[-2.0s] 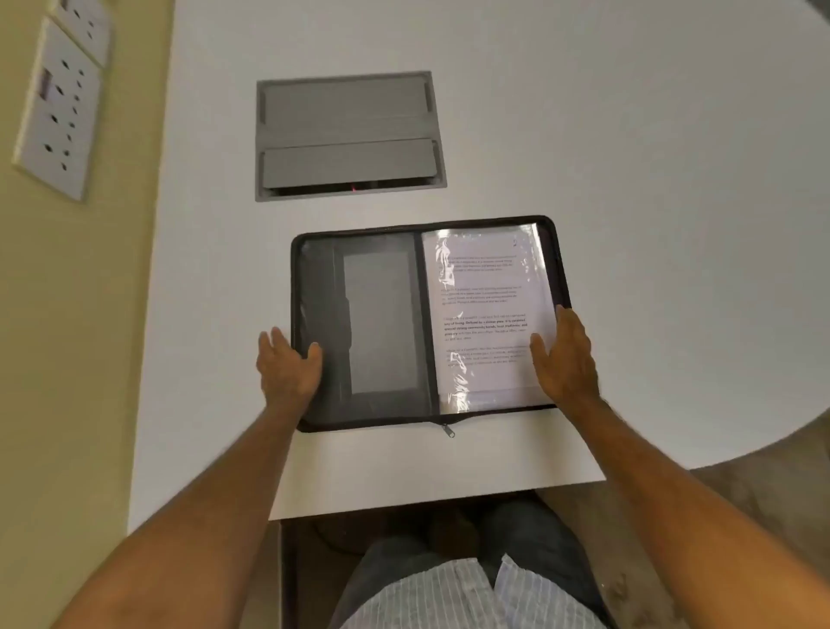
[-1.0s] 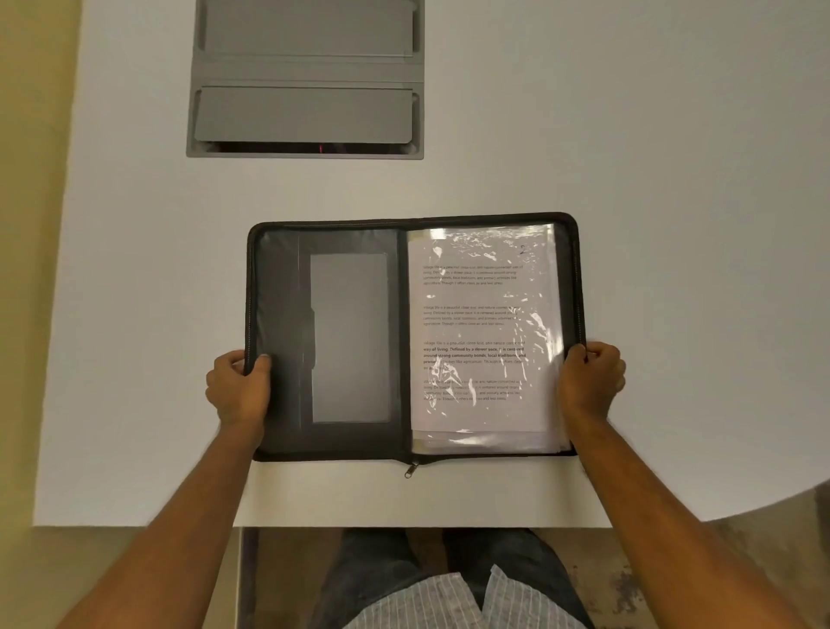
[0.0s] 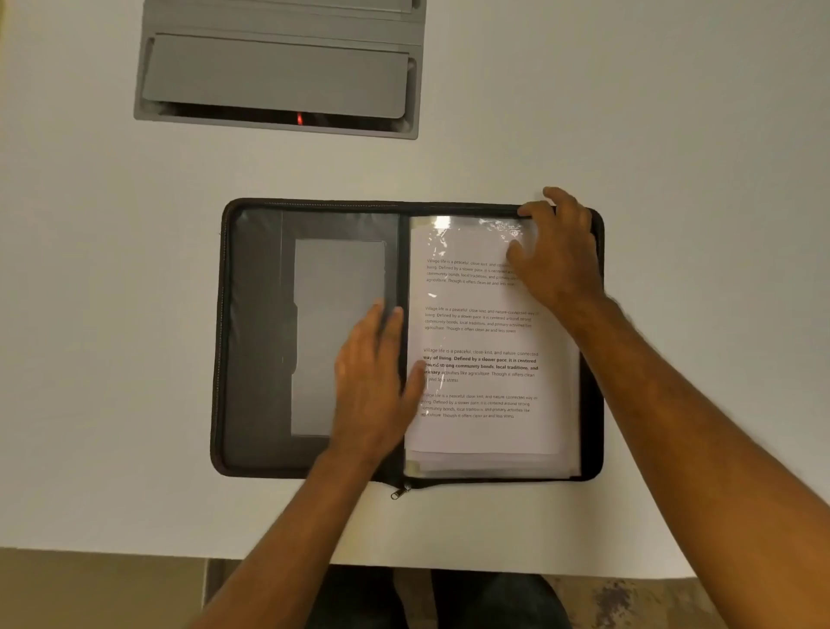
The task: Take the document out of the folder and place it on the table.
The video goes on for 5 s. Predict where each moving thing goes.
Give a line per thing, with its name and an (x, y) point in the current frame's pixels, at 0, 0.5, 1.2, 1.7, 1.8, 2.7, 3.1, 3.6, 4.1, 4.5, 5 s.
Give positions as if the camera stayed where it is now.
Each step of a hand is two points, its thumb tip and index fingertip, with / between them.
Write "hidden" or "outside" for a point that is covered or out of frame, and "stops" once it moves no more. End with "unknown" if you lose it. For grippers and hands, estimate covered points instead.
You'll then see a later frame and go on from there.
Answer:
printed sheet numbered 2: (490, 340) (490, 340) (496, 337) (497, 340) (497, 340) (493, 172) (496, 145) (505, 104) outside (352, 195) (303, 317)
left hand: (426, 360)/(397, 309) (461, 366)/(423, 310) (473, 344)/(438, 297) (468, 348)/(431, 299) (468, 348)/(430, 299) (448, 279)/(406, 248) (433, 153)/(408, 143) (435, 126)/(438, 126) (417, 124)/(422, 128) (263, 271)/(274, 287) (212, 368)/(220, 378)
right hand: (516, 247)/(525, 213) (551, 226)/(550, 222) (538, 200)/(525, 233) (523, 236)/(536, 235) (522, 247)/(536, 241) (568, 17)/(560, 24) outside (547, 116)/(559, 108) (555, 18)/(557, 20) (400, 221)/(410, 211) (362, 336)/(390, 302)

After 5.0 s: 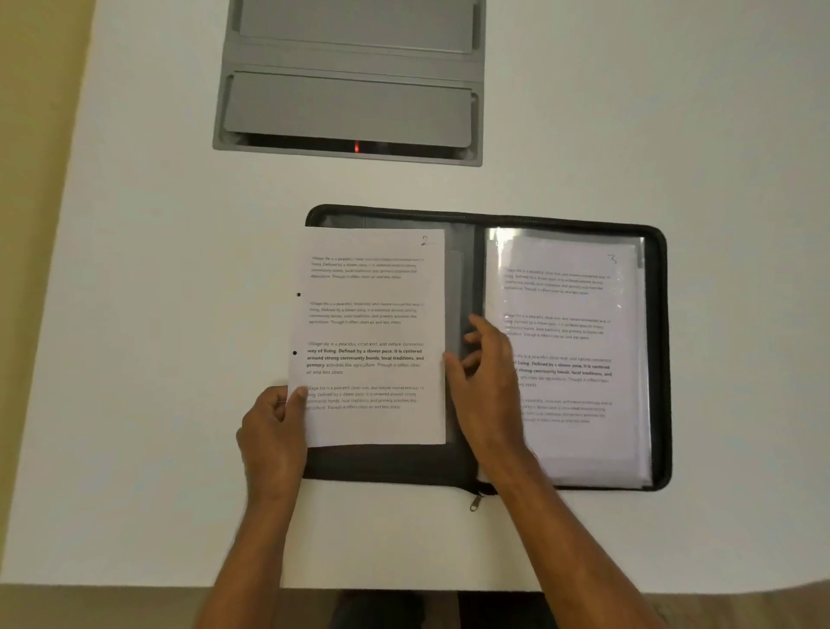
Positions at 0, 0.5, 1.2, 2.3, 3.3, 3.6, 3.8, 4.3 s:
printed sheet numbered 2: (372, 336) (367, 339) (206, 344) (185, 343) stops
clear plastic sleeve: (567, 357) (564, 357) (561, 352) (396, 348) stops
clear plastic sleeve: hidden hidden hidden (555, 360) (564, 359) (564, 354) (564, 353) (568, 348)
left hand: (297, 388)/(301, 398) (292, 390)/(294, 385) (124, 402)/(129, 398) (322, 346)/(331, 355) (459, 365)/(452, 337) (532, 374)/(516, 331) (539, 319)/(510, 268) (555, 227)/(536, 223)
right hand: (448, 352)/(473, 318) (563, 422)/(636, 423) (552, 403)/(620, 380) (404, 410)/(412, 383) (552, 419)/(603, 409) (553, 414)/(626, 395) (554, 415)/(615, 391) (560, 402)/(613, 377)

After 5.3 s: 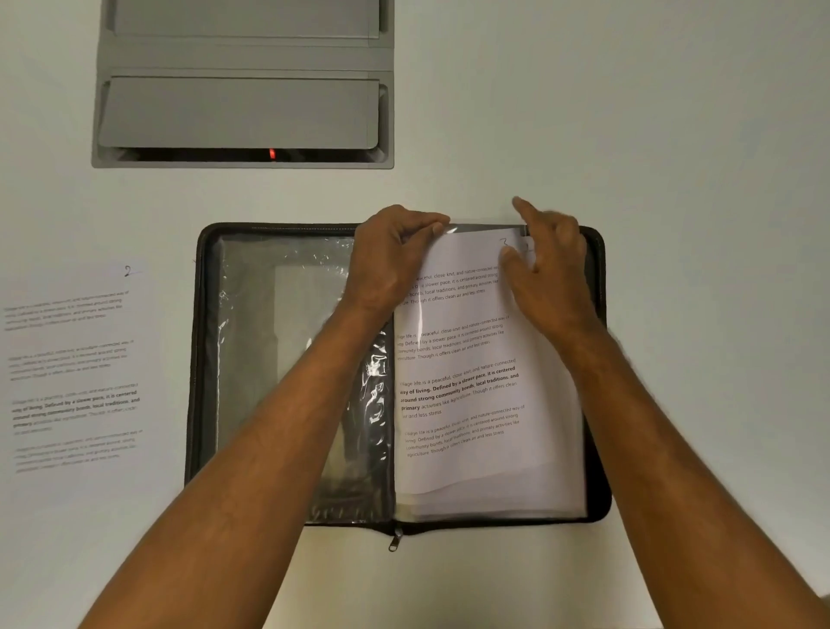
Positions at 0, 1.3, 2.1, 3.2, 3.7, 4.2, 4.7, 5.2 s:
printed sheet numbered 3: (469, 361) (492, 373) (494, 310) (483, 100) (288, 196) (185, 351) (100, 412) (94, 415)
clear plastic sleeve: (473, 366) (490, 379) stops
left hand: (437, 222)/(442, 217) (460, 337)/(435, 304) (450, 370)/(417, 324) (453, 372)/(424, 323) (313, 317)/(246, 276) (87, 402)/(114, 397) (5, 428)/outside (190, 408)/(157, 378)
right hand: (504, 250)/(509, 210) (530, 233)/(536, 257) (530, 201)/(536, 203) (556, 16)/(559, 28) (319, 162)/(309, 142) (179, 293)/(204, 276) (147, 407)/(157, 369) (449, 378)/(487, 346)

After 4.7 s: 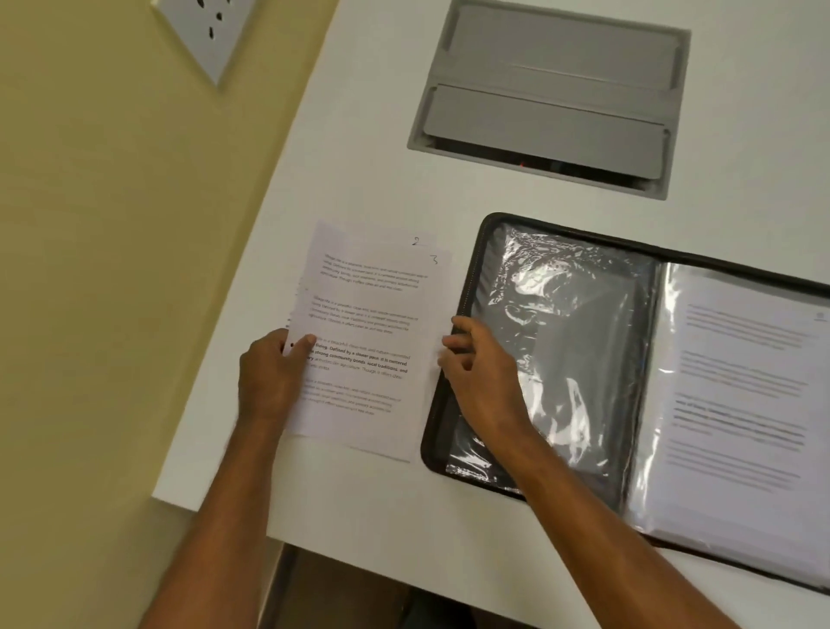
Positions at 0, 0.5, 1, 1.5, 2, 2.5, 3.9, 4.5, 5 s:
printed sheet numbered 1: (743, 405) (743, 405) (743, 405) (743, 405) (743, 405) (743, 405) (767, 400) (765, 400) (766, 384)
clear plastic sleeve: (739, 412) (739, 412) (720, 415) (625, 353) (543, 362) (551, 371) stops
clear plastic sleeve: hidden hidden hidden (747, 418) (747, 418) (747, 418) (759, 405) stops
left hand: (309, 335)/(299, 358) (480, 359)/(459, 325) (669, 435)/(647, 377) (672, 324)/(661, 327) (502, 334)/(479, 314) (695, 432)/(686, 365) (775, 272)/(768, 269) (764, 272)/(760, 275) (775, 279)/(768, 278)
right hand: (444, 348)/(452, 318) (729, 397)/(778, 376) (733, 494)/(798, 501) (652, 474)/(690, 420) (717, 475)/(818, 477) (725, 487)/outside outside outside outside

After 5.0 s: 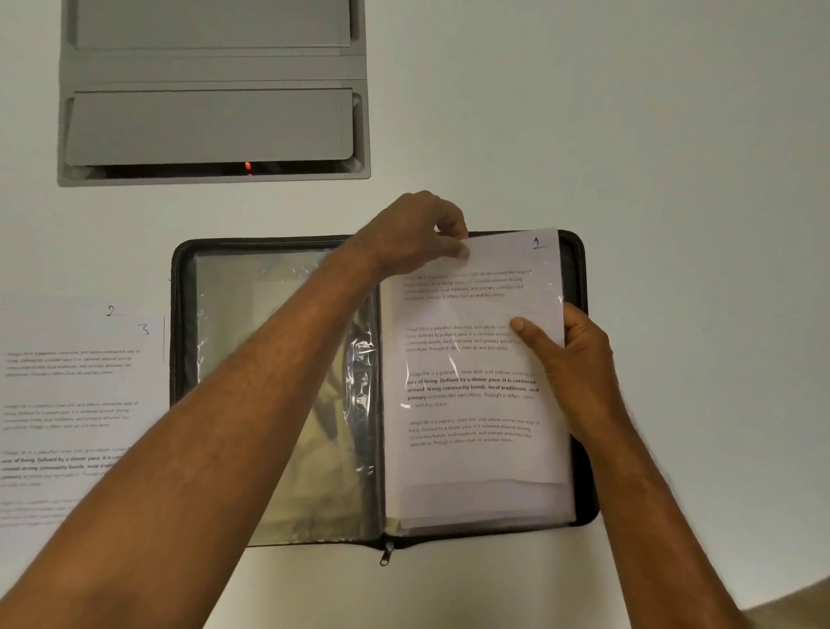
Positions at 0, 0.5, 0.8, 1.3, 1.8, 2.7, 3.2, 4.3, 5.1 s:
printed sheet numbered 1: (477, 359) (477, 253) (463, 179) (383, 12) (186, 312) (95, 409) (65, 405) stops
clear plastic sleeve: (476, 384) (475, 382) (473, 386) (472, 388) (482, 388) (476, 388) (482, 385) (288, 399) (288, 399)
left hand: (465, 249)/(457, 250) (457, 124)/(452, 129) (417, 37)/(419, 43) outside (22, 172)/(35, 179) (26, 311)/(52, 297) (104, 363)/(81, 337) (388, 425)/(379, 370) (412, 309)/(395, 267)
right hand: (520, 321)/(527, 306) (522, 376)/(530, 362) (521, 379)/(528, 367) (517, 379)/(528, 371) (508, 386)/(555, 353) (473, 383)/(524, 361) (500, 387)/(534, 366) (462, 469)/(558, 465) (454, 462)/(518, 429)

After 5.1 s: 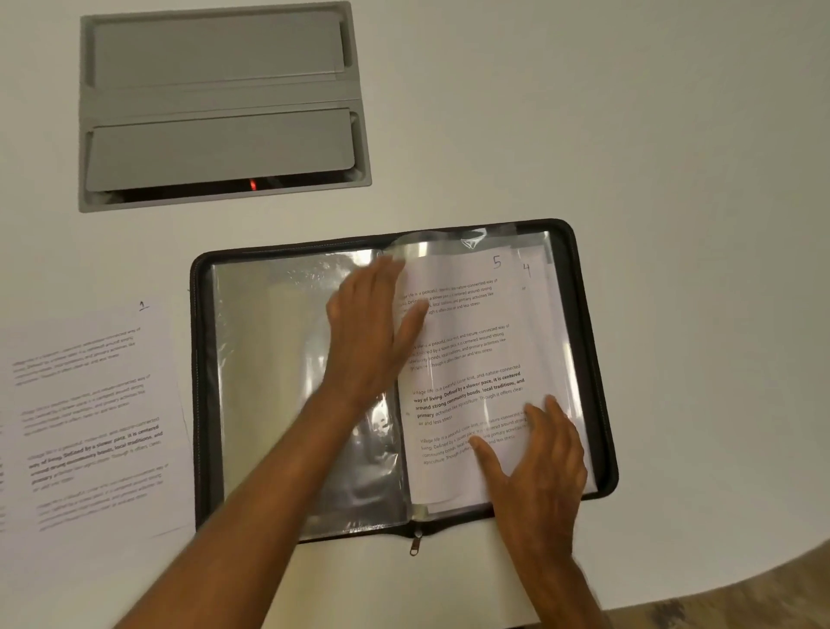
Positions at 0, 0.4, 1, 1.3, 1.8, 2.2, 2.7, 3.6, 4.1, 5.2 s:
printed sheet numbered 5: (469, 376) (467, 372) (476, 369) (484, 363) (479, 363) (482, 363) (485, 363) (454, 265) (464, 221) (353, 22)
clear plastic sleeve: (475, 371) (470, 371) (478, 362) (485, 359) (480, 358) (482, 357) (485, 359) (480, 351) (487, 365) (487, 365)
left hand: (423, 293)/(404, 258) (459, 252)/(440, 231) (453, 233)/(456, 237) (463, 246)/(444, 249) (458, 247)/(467, 229) (463, 240)/(461, 236) (479, 241)/(460, 266) (437, 135)/(450, 120) (431, 196)/(407, 157) (458, 298)/(437, 253)
right hand: (475, 440)/(531, 406) (494, 423)/(551, 388) (527, 296)/(542, 287) (541, 301)/(544, 315) (540, 302)/(541, 311) (542, 303)/(545, 311) (549, 306)/(552, 313) (514, 190)/(525, 184) (506, 136)/(504, 141) outside

